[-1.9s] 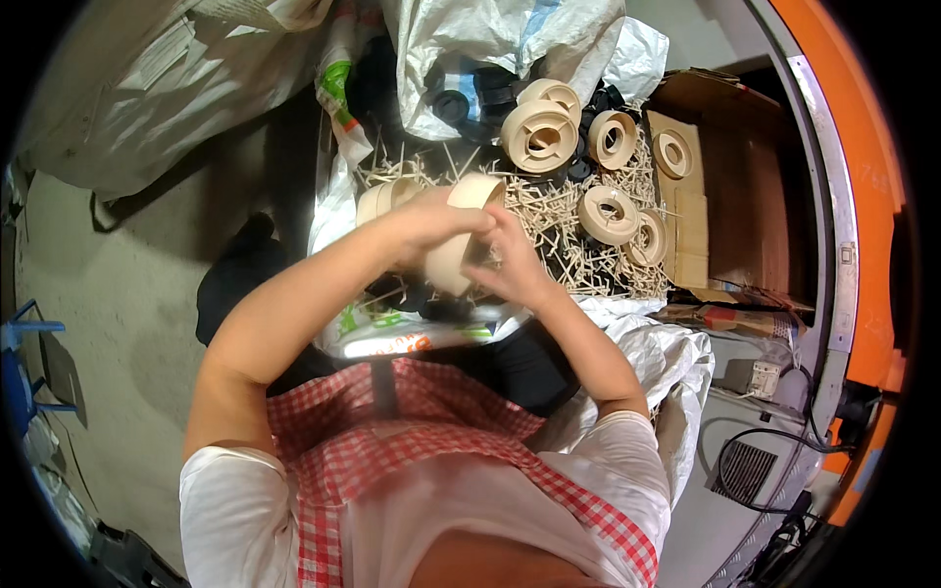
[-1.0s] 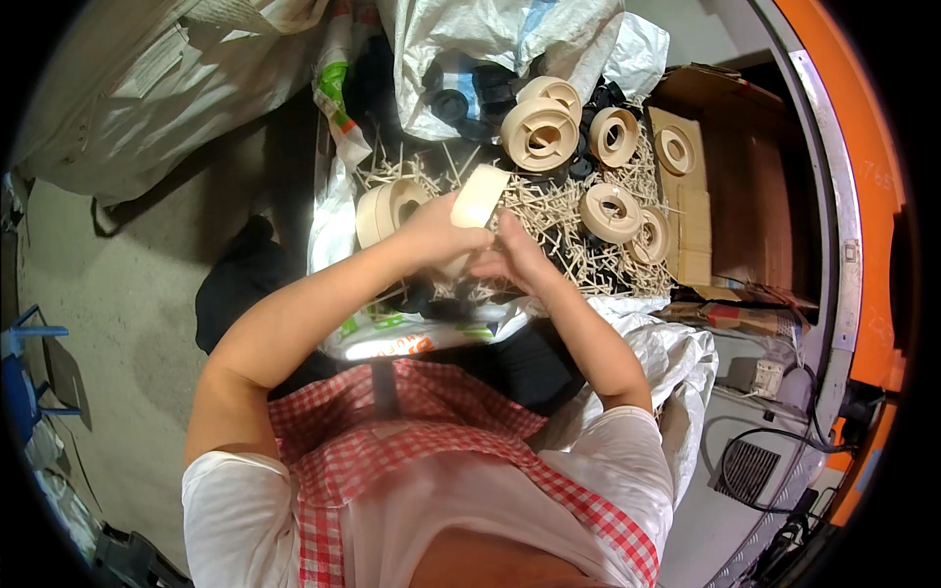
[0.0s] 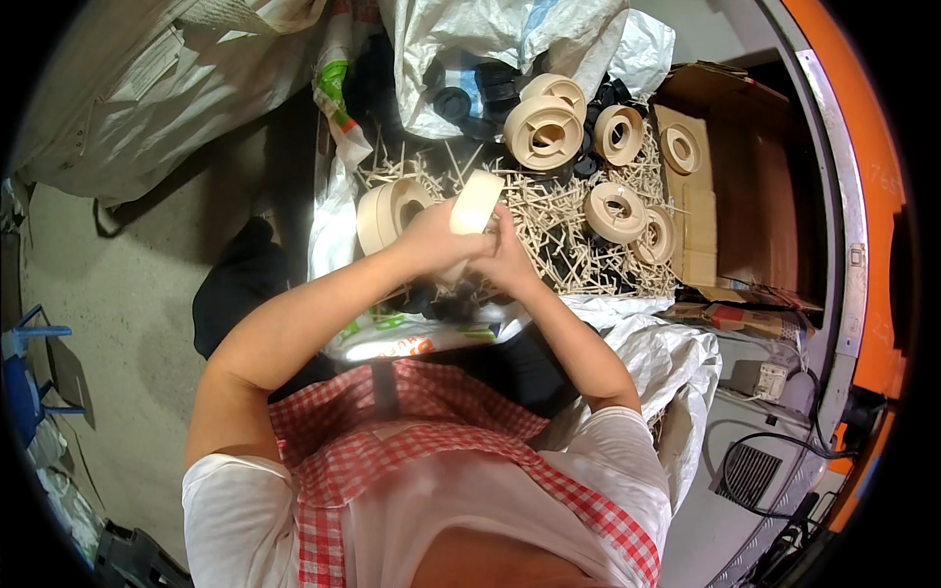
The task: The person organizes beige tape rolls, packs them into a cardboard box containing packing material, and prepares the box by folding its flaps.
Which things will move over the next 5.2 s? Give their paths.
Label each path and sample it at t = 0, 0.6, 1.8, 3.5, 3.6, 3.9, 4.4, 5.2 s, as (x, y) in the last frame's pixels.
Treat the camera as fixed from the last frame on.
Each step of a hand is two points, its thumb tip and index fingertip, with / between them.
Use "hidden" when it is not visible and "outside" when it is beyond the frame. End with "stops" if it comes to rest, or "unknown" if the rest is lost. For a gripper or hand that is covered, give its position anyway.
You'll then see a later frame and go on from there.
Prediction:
beige plastic ring: (470, 218) (468, 235) (460, 211) (404, 205) stops
beige plastic ring: (543, 132) (543, 132) (543, 132) (477, 193) (471, 208) (484, 196) (453, 174) (433, 200)
beige plastic ring: (554, 94) (554, 94) (554, 94) (554, 94) (554, 94) (554, 94) (554, 94) (449, 81)
left hand: (492, 245)/(489, 215) (488, 251)/(492, 232) (469, 235)/(458, 194) (498, 223)/(491, 183) (499, 219)/(495, 191) (498, 231)/(492, 183) (467, 205)/(431, 153) (421, 107)/(419, 97)
right hand: (461, 258)/(486, 198) (482, 252)/(476, 218) (465, 230)/(467, 226) (486, 221)/(486, 187) (485, 232)/(485, 198) (491, 215)/(489, 183) (486, 197)/(492, 190) (496, 107)/(500, 97)

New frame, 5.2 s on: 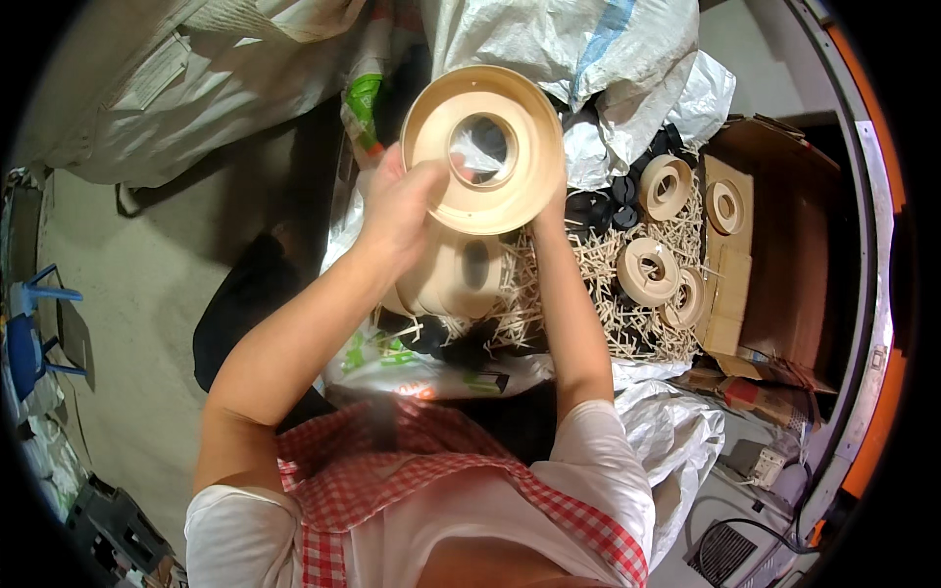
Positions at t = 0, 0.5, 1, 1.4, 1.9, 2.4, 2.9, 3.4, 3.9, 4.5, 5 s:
beige plastic ring: (429, 276) (429, 276) (429, 276) (429, 276) (429, 276) (430, 258) (494, 308) hidden hidden hidden hidden
beige plastic ring: (468, 270) (468, 270) (468, 270) (468, 270) (468, 270) (451, 262) (524, 356) hidden hidden hidden hidden
beige plastic ring: (482, 150) (489, 196) (509, 290) (520, 264) (526, 290) (480, 262) (550, 398) hidden hidden hidden hidden
beige plastic ring: (391, 294) (391, 294) (391, 294) (391, 294) (391, 294) (388, 255) (430, 272) hidden hidden hidden hidden
beige plastic ring: (409, 287) (409, 287) (409, 287) (409, 287) (409, 287) (407, 255) (463, 292) hidden hidden hidden hidden
beige plastic ring: (665, 187) (665, 187) (665, 187) (665, 187) (665, 187) (665, 187) (665, 187) (665, 187) (665, 187) (665, 187) (645, 203)
black plastic core: hidden (527, 196) hidden hidden hidden (501, 247) (564, 166) hidden hidden hidden hidden
left hand: (453, 156)/(454, 139) (511, 224)/(503, 179) (544, 308)/(548, 266) (534, 312)/(534, 252) (522, 335)/(535, 273) (428, 273)/(387, 258) (427, 314)/(428, 247) unknown
right hand: (541, 151)/(546, 139) (552, 184)/(548, 172) (513, 303)/(534, 260) (527, 275)/(532, 249) (517, 295)/(536, 247) (504, 251)/(525, 218) (515, 359)/(558, 318) unknown

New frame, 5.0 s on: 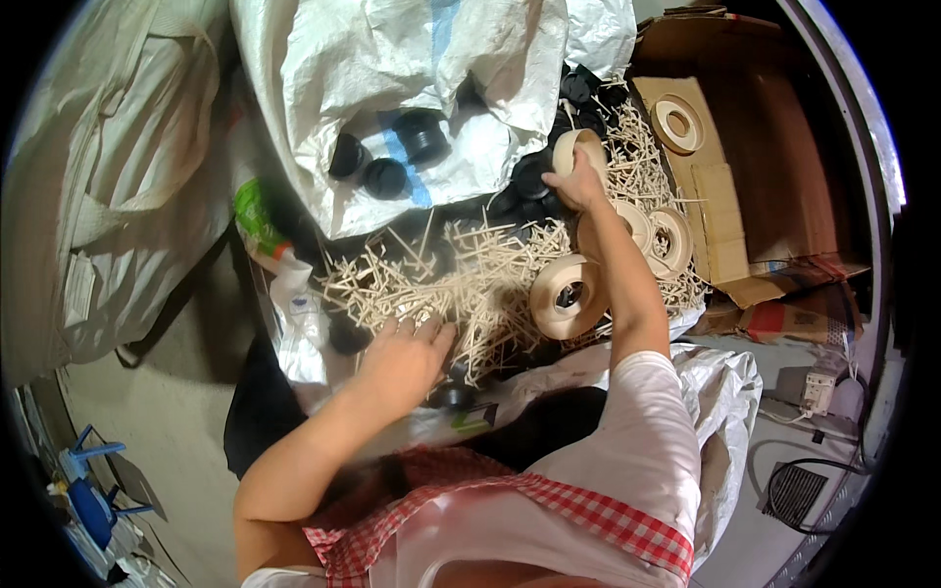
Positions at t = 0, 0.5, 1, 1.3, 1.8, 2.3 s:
beige plastic ring: (579, 159) (397, 302) (316, 284) (361, 285) (356, 283) (342, 284)
black plastic core: (421, 137) (421, 137) (429, 171) hidden hidden hidden
left hand: (434, 369)/(444, 324) (420, 289)/(410, 265) (367, 280)/(360, 254) (400, 281)/(382, 252) (400, 291)/(384, 255) (369, 276)/(355, 246)
right hand: (543, 179)/(578, 144) (443, 244)/(447, 230) (439, 195)/(436, 160) (465, 250)/(469, 225) (478, 125)/(496, 110) (440, 234)/(452, 208)

